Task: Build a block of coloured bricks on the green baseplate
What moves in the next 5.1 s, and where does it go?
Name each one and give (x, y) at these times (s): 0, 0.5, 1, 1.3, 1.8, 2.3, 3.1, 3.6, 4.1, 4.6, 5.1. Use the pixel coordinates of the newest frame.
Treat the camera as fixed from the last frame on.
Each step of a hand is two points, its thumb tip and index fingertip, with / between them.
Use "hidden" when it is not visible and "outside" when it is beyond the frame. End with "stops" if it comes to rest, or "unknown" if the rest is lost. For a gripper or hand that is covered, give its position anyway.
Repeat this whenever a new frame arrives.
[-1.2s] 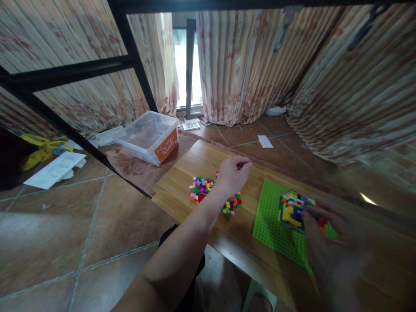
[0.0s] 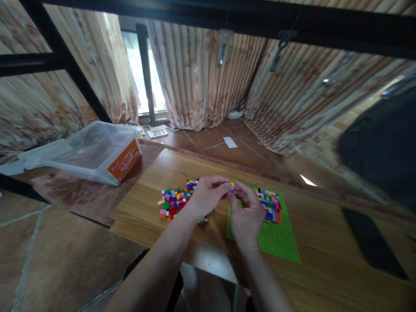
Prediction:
small yellow brick: (232, 185) (255, 197) (269, 200) (277, 203) (265, 207) (263, 207) hidden hidden hidden hidden hidden
small green brick: hidden (253, 196) (264, 200) (251, 192) (250, 195) (250, 197) hidden hidden hidden hidden hidden
left hand: (232, 185)/(236, 189) (254, 200)/(257, 197) (265, 206)/(266, 205) (252, 196)/(252, 196) (248, 198)/(251, 198) (248, 200)/(252, 200) (250, 203)/(255, 205) (250, 204)/(256, 205) (255, 204)/(264, 199) (256, 204)/(261, 201) (245, 198)/(252, 197)
right hand: (230, 191)/(233, 184) (256, 200)/(252, 194) (271, 205)/(262, 203) (280, 205)/(273, 203) (267, 208)/(263, 206) (268, 208)/(263, 207) (266, 205)/(263, 204) (264, 204)/(263, 203) (269, 205)/(262, 201) (270, 206)/(264, 203) (265, 210)/(260, 208)

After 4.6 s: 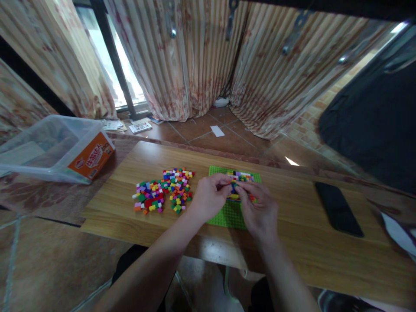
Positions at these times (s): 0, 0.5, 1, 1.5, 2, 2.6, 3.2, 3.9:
left hand: (229, 187)/(234, 184) (220, 183)/(227, 181) (221, 185)/(227, 184) (223, 188)/(230, 188) (226, 192)/(230, 193) stops

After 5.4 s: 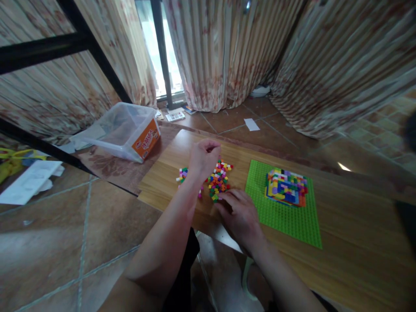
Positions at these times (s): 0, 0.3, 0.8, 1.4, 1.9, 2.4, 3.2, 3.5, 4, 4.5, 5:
small lime green brick: hidden hidden hidden hidden (249, 186) (283, 191) hidden hidden hidden hidden hidden
left hand: (219, 150)/(222, 149) (218, 150)/(221, 151) (219, 151)/(223, 152) (222, 152)/(225, 152) (233, 160)/(236, 163) (266, 185)/(269, 189) (279, 188)/(274, 187) (276, 188)/(273, 187) (277, 188)/(273, 185) (271, 191)/(275, 179) (265, 193)/(273, 180)
right hand: (218, 203)/(216, 198) (215, 200)/(213, 193) (218, 195)/(214, 194) (219, 194)/(214, 191) (252, 190)/(247, 182) (288, 193)/(285, 184) (285, 194)/(281, 183) (286, 194)/(283, 185) (309, 182)/(305, 173) (324, 181)/(302, 183) (306, 189)/(299, 194)

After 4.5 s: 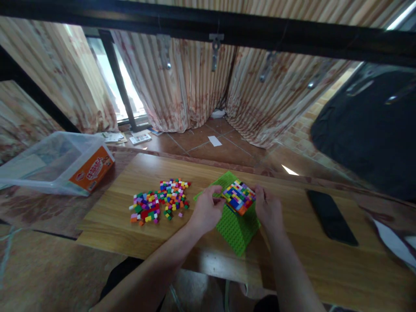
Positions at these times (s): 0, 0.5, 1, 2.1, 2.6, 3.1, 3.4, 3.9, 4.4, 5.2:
green baseplate with multicoloured brick block: (236, 203) (235, 208) (233, 209) (233, 209) (232, 208) (230, 208) stops
small red brick: hidden hidden hidden (212, 191) (223, 197) (224, 196) (228, 197) (227, 195) hidden hidden
left hand: (223, 202)/(225, 190) (219, 205)/(224, 192) (188, 186)/(189, 186) (210, 193)/(215, 194) (220, 199)/(225, 200) (224, 199)/(224, 199) (229, 200)/(228, 198) stops
right hand: (257, 186)/(247, 190) (249, 195)/(248, 200) (249, 193)/(248, 197) (248, 191)/(245, 194) (248, 191)/(244, 194) (243, 193)/(238, 189) (232, 197)/(225, 194) (232, 197)/(225, 196) (238, 193)/(234, 192) (237, 198)/(227, 196)

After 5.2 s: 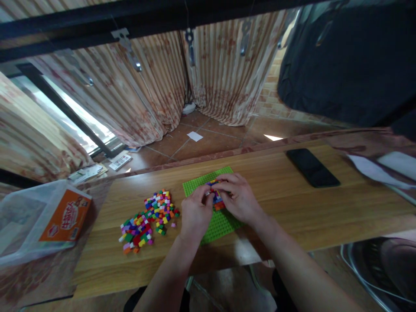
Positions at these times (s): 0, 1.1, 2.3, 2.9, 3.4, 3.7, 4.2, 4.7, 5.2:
small yellow brick: (202, 194) (202, 194) (202, 194) (202, 194) (204, 194) (205, 194) (207, 193) (215, 192) (217, 192)
left hand: (211, 194)/(214, 190) (205, 194)/(208, 190) (214, 190)/(211, 182) (188, 188)/(193, 185) (202, 195)/(204, 194) (199, 190)/(202, 192) (208, 196)/(210, 198) stops
right hand: (220, 189)/(211, 190) (223, 186)/(211, 186) (226, 187)/(213, 187) (226, 187)/(217, 188) (226, 188)/(217, 189) (222, 189)/(215, 189) (211, 196)/(207, 193) (218, 192)/(216, 192) (220, 192)/(218, 193)

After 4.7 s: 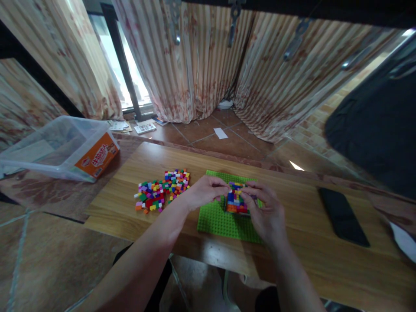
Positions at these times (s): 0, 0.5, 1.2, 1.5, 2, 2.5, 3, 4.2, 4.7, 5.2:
left hand: (231, 192)/(232, 196) (230, 191)/(229, 197) (229, 193)/(229, 198) (229, 194)/(229, 198) (227, 194)/(228, 198) (185, 171)/(190, 173) (183, 178)/(190, 175) (233, 190)/(228, 186) (238, 191)/(235, 190) (220, 187)/(223, 188)
right hand: (243, 194)/(239, 193) (242, 195)/(239, 195) (244, 193)/(242, 192) (242, 190)/(246, 184) (243, 190)/(244, 185) (247, 190)/(245, 187) (246, 190)/(244, 188) (232, 192)/(231, 187) (237, 193)/(233, 192) (242, 194)/(239, 191)

